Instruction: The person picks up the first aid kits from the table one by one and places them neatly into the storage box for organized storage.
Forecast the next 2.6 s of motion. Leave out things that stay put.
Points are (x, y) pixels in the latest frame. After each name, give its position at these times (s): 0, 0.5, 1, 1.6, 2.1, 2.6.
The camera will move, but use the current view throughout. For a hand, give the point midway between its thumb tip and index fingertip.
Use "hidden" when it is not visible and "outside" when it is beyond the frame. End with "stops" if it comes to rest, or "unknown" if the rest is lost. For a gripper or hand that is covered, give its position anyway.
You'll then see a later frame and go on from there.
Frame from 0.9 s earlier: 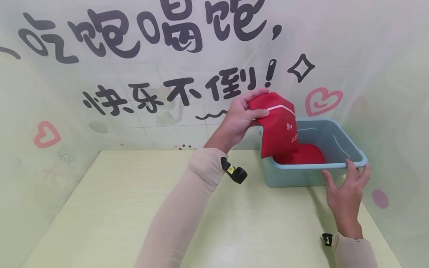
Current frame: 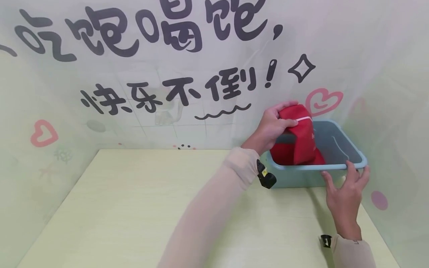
red first aid pouch with white zipper: (300, 134) (309, 136) (305, 142) (302, 147) (300, 151) (300, 151)
left hand: (293, 111) (301, 115) (286, 120) (279, 130) (269, 119) (237, 125)

